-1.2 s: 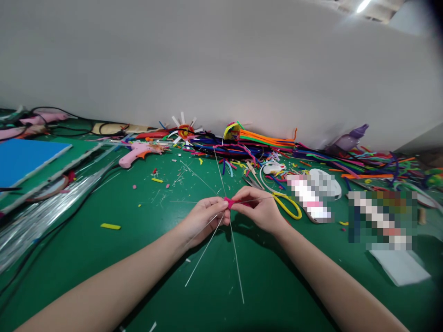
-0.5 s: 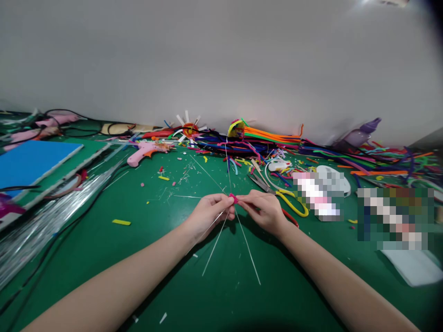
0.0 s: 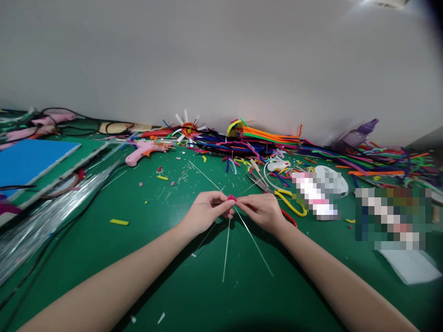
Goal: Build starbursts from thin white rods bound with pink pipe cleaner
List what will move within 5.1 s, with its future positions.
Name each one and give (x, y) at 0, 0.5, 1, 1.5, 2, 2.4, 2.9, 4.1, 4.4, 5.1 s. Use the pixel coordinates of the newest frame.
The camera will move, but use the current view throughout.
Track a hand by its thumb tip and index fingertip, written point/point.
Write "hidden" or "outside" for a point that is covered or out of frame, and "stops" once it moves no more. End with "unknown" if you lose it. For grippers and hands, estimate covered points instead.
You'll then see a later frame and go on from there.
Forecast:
left hand: (238, 203)/(232, 208) (235, 201)/(229, 207) (235, 198)/(233, 202) (236, 198)/(236, 202) (235, 197)/(234, 195) (231, 198)/(233, 192) (234, 198)/(233, 195) (235, 201)/(232, 199) stops
right hand: (239, 206)/(233, 206) (235, 204)/(233, 206) (237, 202)/(232, 194) (237, 199)/(232, 196) (236, 199)/(234, 199) (240, 194)/(237, 195) (241, 193)/(239, 197) (235, 200)/(235, 197) (236, 200)/(238, 197) (234, 203)/(233, 199)

